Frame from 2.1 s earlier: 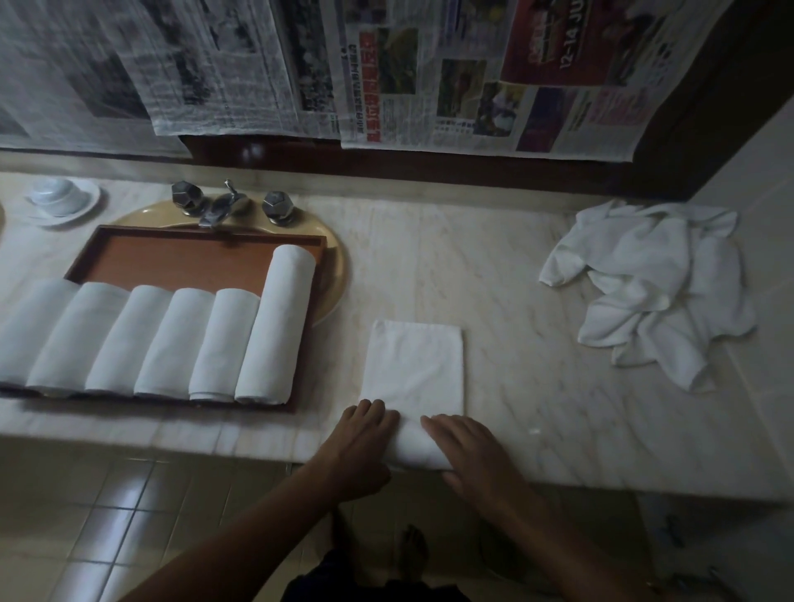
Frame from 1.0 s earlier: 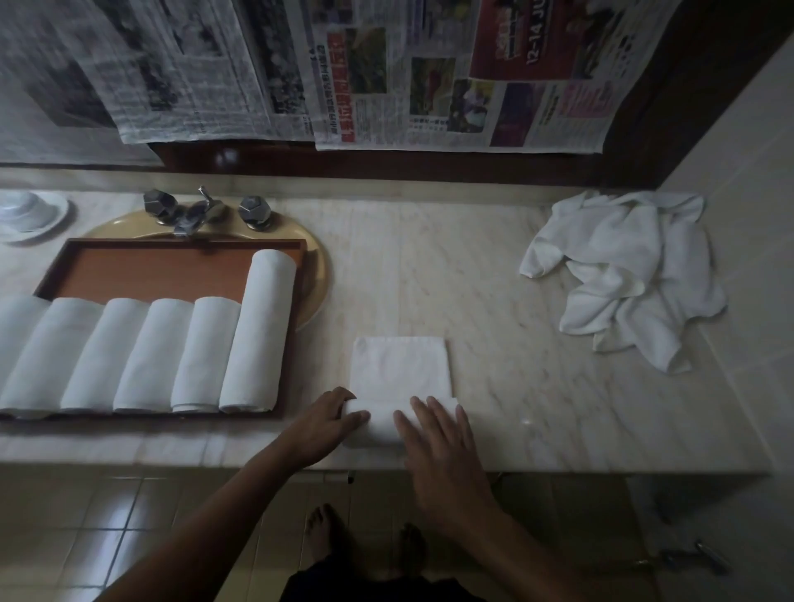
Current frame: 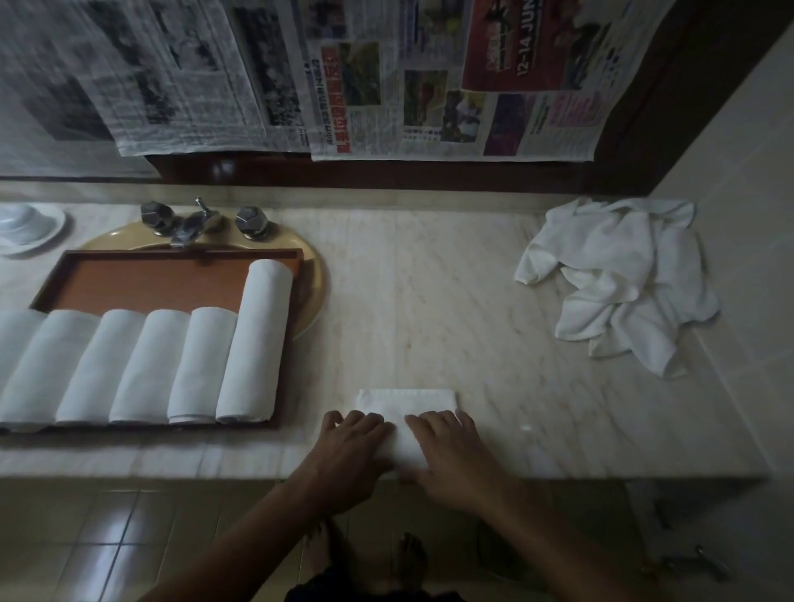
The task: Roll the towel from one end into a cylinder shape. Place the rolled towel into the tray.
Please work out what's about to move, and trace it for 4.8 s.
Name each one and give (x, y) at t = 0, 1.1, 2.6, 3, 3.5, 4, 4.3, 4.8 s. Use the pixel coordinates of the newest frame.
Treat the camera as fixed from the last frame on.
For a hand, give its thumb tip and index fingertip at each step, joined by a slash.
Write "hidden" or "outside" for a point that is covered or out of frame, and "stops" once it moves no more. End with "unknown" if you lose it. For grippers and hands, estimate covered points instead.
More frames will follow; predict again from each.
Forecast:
white hand towel: (402, 429) (369, 416) (133, 308) (117, 303) (104, 303) (83, 288) stops
left hand: (391, 460)/(392, 428) (362, 399)/(346, 387) (54, 266)/(51, 282) outside/(4, 285) outside (76, 277)/(85, 264) (241, 289)/(257, 281) (476, 302)/(494, 300)
right hand: (401, 468)/(408, 415) (387, 443)/(378, 390) (111, 258)/(156, 289) (114, 294)/(135, 273) (112, 290)/(127, 278) (202, 301)/(202, 291) (344, 343)/(337, 331) (569, 341)/(561, 333)

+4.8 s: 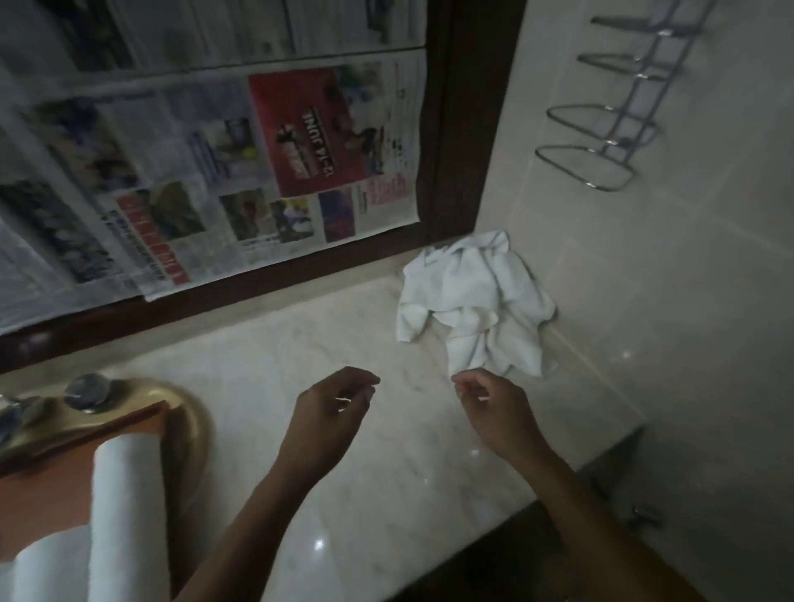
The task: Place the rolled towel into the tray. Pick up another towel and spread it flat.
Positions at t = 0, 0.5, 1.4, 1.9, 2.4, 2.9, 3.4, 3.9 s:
white hand towel: (465, 304) (463, 311) (467, 314) (482, 479) (461, 498) (429, 551) (391, 543) (355, 519)
left hand: (365, 393)/(379, 387) (418, 325)/(431, 320) (496, 266)/(490, 264) (501, 436)/(491, 437) (471, 500)/(479, 494) (445, 550)/(449, 551) outside (193, 581)/(174, 592)
right hand: (461, 389)/(452, 384) (488, 308)/(501, 302) (547, 290)/(541, 259) (522, 408)/(527, 411) (520, 541)/(496, 509) (460, 567)/(461, 524) (427, 520)/(416, 549) (479, 484)/(523, 476)

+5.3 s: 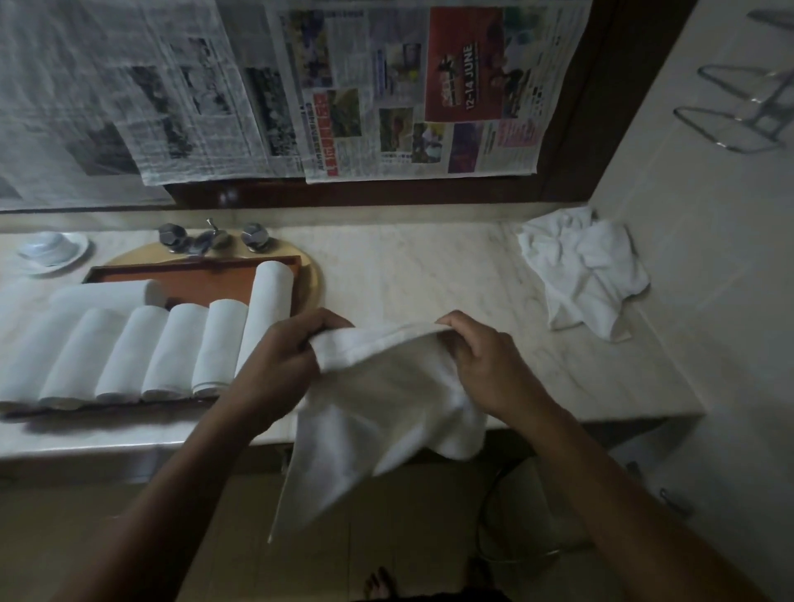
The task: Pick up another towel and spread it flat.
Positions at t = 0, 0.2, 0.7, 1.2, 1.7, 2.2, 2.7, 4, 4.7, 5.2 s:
white hand towel: (378, 403) (384, 436) (434, 464) (431, 345) (424, 304) (421, 301) (422, 298) (427, 318) (426, 331) (427, 324)
left hand: (337, 348)/(354, 343) (323, 347)/(335, 363) (348, 415)/(348, 436) (353, 253)/(355, 268) (353, 207)/(348, 219) (395, 251)/(388, 239) (407, 278)/(402, 260) (397, 371)/(385, 345) (405, 411)/(395, 378) (447, 347)/(439, 334)
right hand: (443, 330)/(440, 348) (431, 441)/(454, 432) (530, 430)/(543, 437) (497, 269)/(509, 272) (471, 202)/(475, 209) (429, 252)/(432, 241) (430, 281)/(433, 263) (467, 361)/(472, 337) (456, 397)/(458, 371) (478, 314)/(476, 302)

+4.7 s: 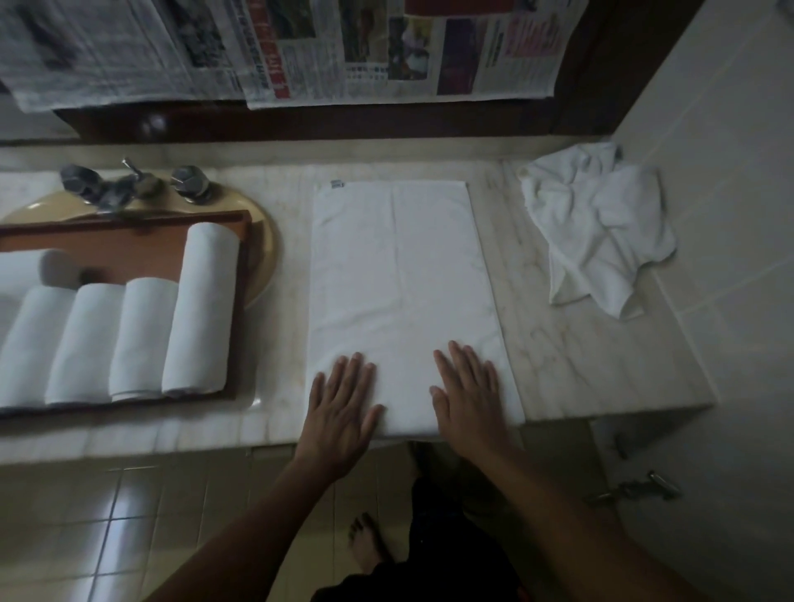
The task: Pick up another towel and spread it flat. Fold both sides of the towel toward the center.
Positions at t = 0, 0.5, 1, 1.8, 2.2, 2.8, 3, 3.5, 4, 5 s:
white hand towel: (403, 310) (405, 299) (407, 301) (414, 284) (390, 283) (363, 296) (365, 295) (368, 299) (368, 296) (363, 284)
left hand: (377, 407)/(367, 365) (428, 330)/(420, 312) (495, 290)/(477, 280) (483, 267)/(481, 269) (382, 259)/(384, 260) (322, 290)/(319, 297) (322, 291)/(320, 296) (331, 226)/(326, 236) (322, 222)/(323, 226) (324, 289)/(327, 292)
right hand: (437, 389)/(442, 355) (469, 284)/(467, 267) (465, 181)/(469, 176) (460, 157)/(450, 149) (366, 148)/(367, 150) (335, 176)/(341, 179) (336, 177)/(343, 180) (391, 181)/(395, 180) (378, 176)/(383, 168) (339, 227)/(330, 214)

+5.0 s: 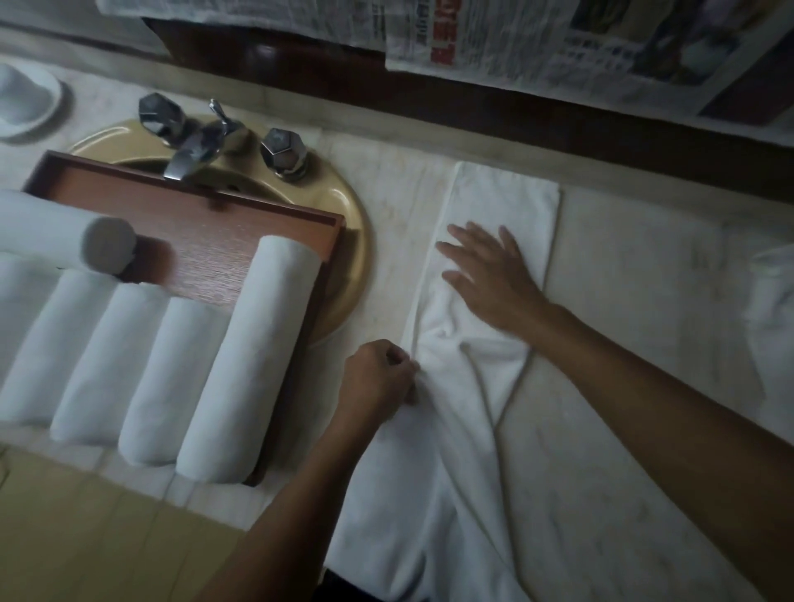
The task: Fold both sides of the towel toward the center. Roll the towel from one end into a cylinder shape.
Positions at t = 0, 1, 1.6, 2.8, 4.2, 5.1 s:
white hand towel: (462, 372) (450, 379) (445, 381) (431, 369) (447, 435) (444, 426)
left hand: (407, 363)/(411, 370) (408, 377)/(396, 390) (393, 394)/(377, 410) (383, 424)/(353, 430) (353, 555)/(339, 552) outside
right hand: (451, 268)/(445, 242) (440, 291)/(435, 256) (445, 266)/(444, 231) (443, 325)/(447, 298) outside outside/(480, 581)

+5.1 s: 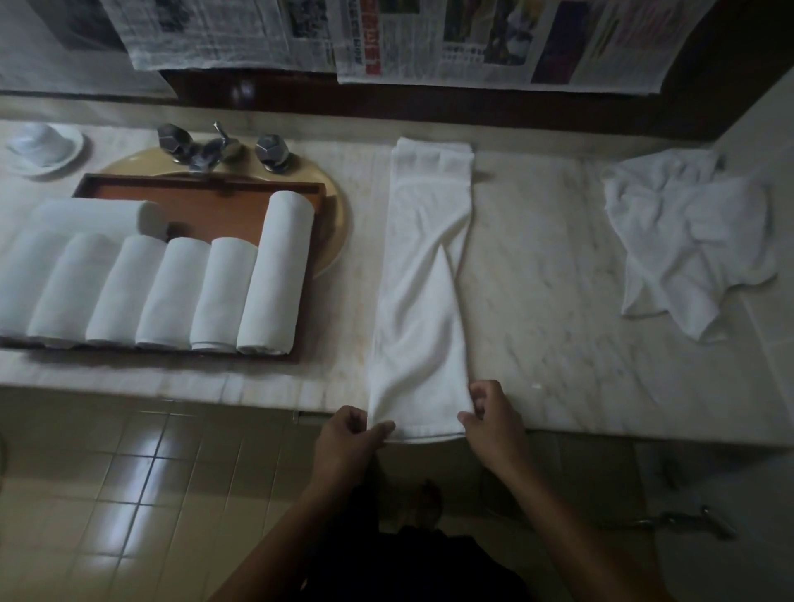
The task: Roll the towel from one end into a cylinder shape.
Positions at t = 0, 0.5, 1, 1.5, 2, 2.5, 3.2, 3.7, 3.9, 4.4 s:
white hand towel: (422, 288) (424, 289) (427, 284) (429, 279) (427, 279) (424, 275) (426, 249) (431, 248) (433, 258) (436, 281)
left hand: (393, 422)/(371, 434) (387, 395)/(383, 412) (384, 353)/(379, 356) (379, 339)/(374, 335) (404, 312)/(401, 280) (408, 299)/(410, 271) (383, 280)/(376, 252) (394, 354)/(390, 321) (405, 411)/(406, 380) (367, 420)/(395, 415)
right hand: (461, 414)/(468, 395) (463, 421)/(477, 407) (467, 351)/(477, 354) (463, 329)/(479, 324) (451, 306)/(458, 282) (431, 297)/(441, 267) (459, 295)/(472, 269) (446, 364)/(454, 330) (443, 409)/(449, 369) (477, 422)/(463, 415)

